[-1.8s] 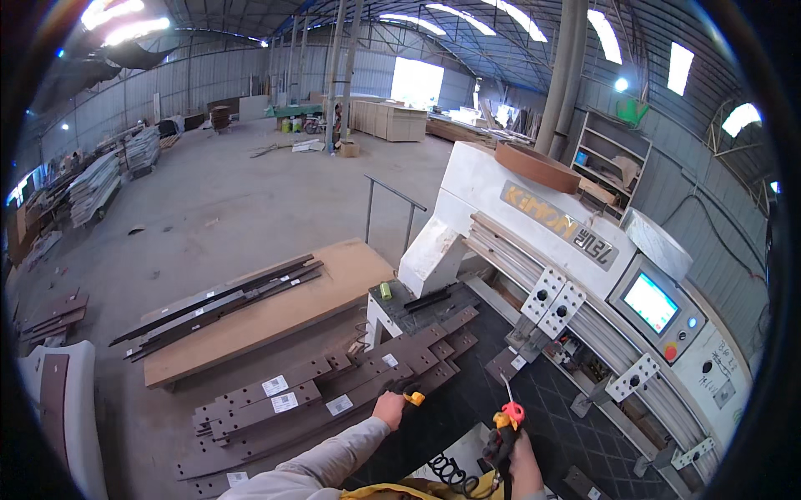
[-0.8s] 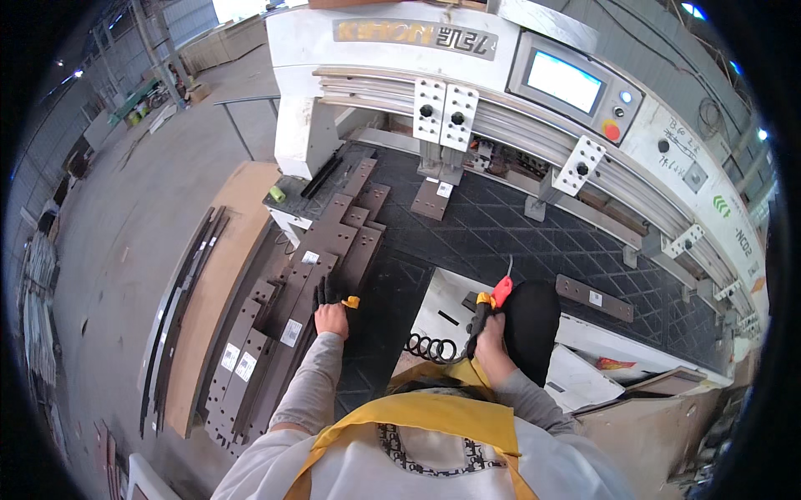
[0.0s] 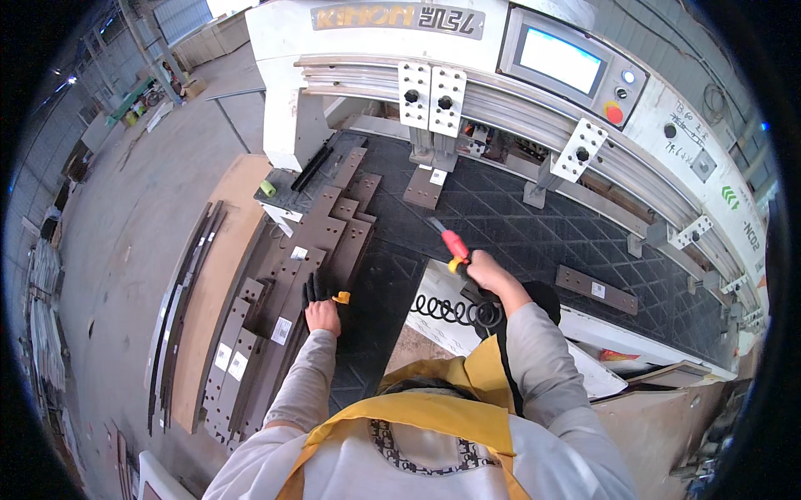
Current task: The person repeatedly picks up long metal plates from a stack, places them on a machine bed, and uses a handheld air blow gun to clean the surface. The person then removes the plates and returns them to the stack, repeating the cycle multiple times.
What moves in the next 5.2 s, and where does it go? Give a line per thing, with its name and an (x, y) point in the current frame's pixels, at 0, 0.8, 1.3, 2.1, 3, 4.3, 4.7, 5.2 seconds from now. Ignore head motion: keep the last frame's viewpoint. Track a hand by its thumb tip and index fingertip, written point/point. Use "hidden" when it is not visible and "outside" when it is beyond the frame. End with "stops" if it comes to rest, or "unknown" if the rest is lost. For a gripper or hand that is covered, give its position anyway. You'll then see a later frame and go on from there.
red air blow gun: (456, 245) (422, 233) (446, 222) (581, 278) (457, 235) (481, 249) (476, 236) (469, 241)
short brown drilled plate with two labels: (427, 184) (427, 184) (427, 184) (427, 184) (427, 184) (427, 184) (430, 202) (424, 224)
left hand: (331, 308)/(330, 308) (332, 309)/(331, 311) (337, 304)/(335, 304) (410, 221)/(409, 223) (421, 213)/(418, 215) (422, 204)/(419, 204) (415, 244)/(412, 247) (424, 238)/(420, 240)
right hand: (458, 266)/(465, 265) (433, 254)/(443, 251) (446, 242)/(454, 243) (566, 292)/(564, 292) (458, 263)/(468, 260) (478, 272)/(486, 274) (471, 254)/(478, 258) (463, 258)/(472, 265)

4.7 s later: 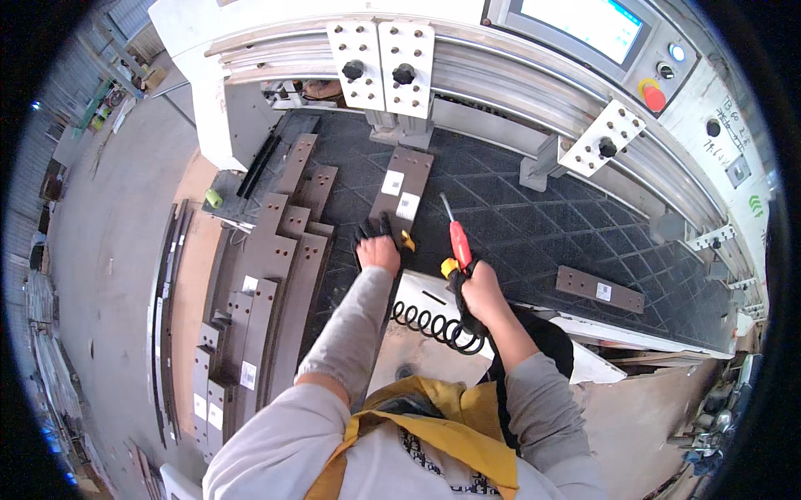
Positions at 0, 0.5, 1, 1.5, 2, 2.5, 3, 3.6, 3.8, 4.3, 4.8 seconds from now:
red air blow gun: (459, 246) (450, 254) (533, 261) (449, 271) (466, 245) (532, 251) (732, 244) (735, 233) (626, 294) (632, 341) (519, 341)
short brown drilled plate with two labels: (400, 194) (395, 223) (437, 213) (382, 251) (389, 225) (400, 157) (394, 158) (401, 160) (396, 161) (395, 174) (395, 174)
left hand: (386, 246)/(383, 250) (397, 238)/(392, 239) (452, 222)/(453, 217) (363, 274)/(360, 273) (395, 267)/(392, 238) (397, 186)/(395, 192) (386, 180)/(384, 182) (396, 188)/(395, 191) (393, 186)/(391, 189) (387, 265)/(387, 259) (382, 326)/(379, 329)
right hand: (452, 273)/(461, 274) (442, 279)/(455, 282) (518, 287)/(516, 284) (452, 302)/(456, 300) (461, 271)/(458, 268) (524, 278)/(528, 275) (723, 256)/(719, 250) (727, 239)/(723, 234) (626, 308)/(612, 305) (628, 342)/(619, 341) (516, 356)/(505, 360)

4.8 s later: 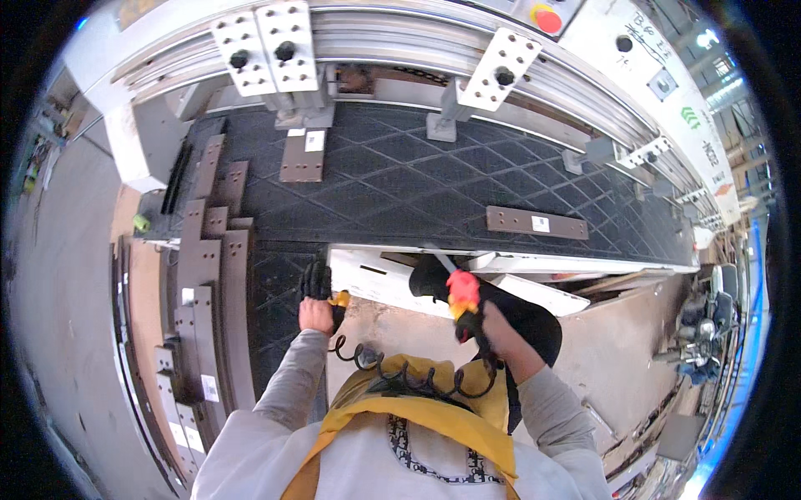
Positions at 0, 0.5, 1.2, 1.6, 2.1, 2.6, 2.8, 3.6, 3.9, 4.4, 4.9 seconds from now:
red air blow gun: (463, 289) (385, 272) (304, 265) (339, 237) (379, 212) (336, 236) (316, 260) (327, 255) (374, 222) (330, 216) (344, 235)
left hand: (327, 306)/(325, 310) (318, 298)/(315, 295) (280, 340)/(277, 335) (284, 341)/(285, 338) (306, 339)/(306, 339) (311, 336)/(309, 339) (312, 337)/(311, 340) (311, 334)/(312, 333) (308, 341)/(307, 340) (310, 339)/(308, 341) (306, 291)/(306, 293)
right hand: (464, 303)/(454, 310) (405, 297)/(409, 293) (324, 285)/(322, 270) (337, 259)/(343, 259) (362, 234)/(365, 237) (336, 266)/(336, 258) (321, 284)/(314, 263) (334, 280)/(328, 262) (363, 245)/(367, 243) (338, 248)/(345, 239) (350, 262)/(349, 246)

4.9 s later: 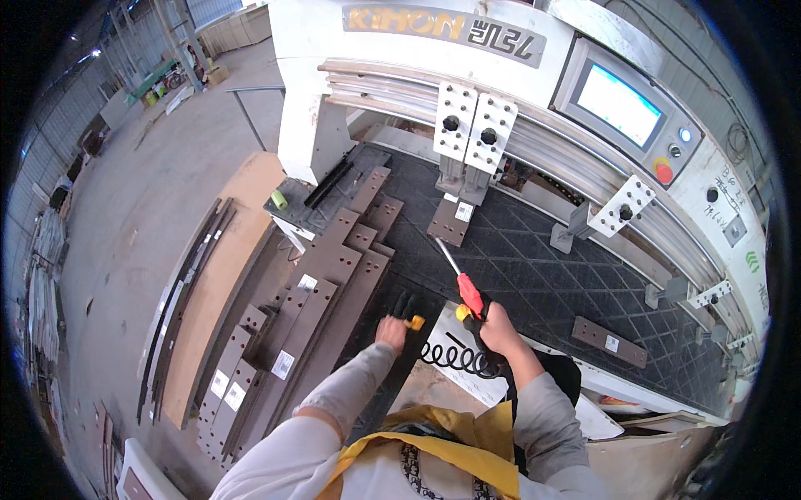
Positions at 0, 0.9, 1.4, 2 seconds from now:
red air blow gun: (469, 295) (433, 162) (511, 303) (583, 362)
left hand: (401, 330)/(400, 332) (422, 298)/(421, 299) (427, 266)/(426, 271) (447, 237)/(444, 235)
right hand: (466, 317)/(469, 305) (436, 183)/(437, 185) (503, 327)/(505, 325) (566, 377)/(567, 368)

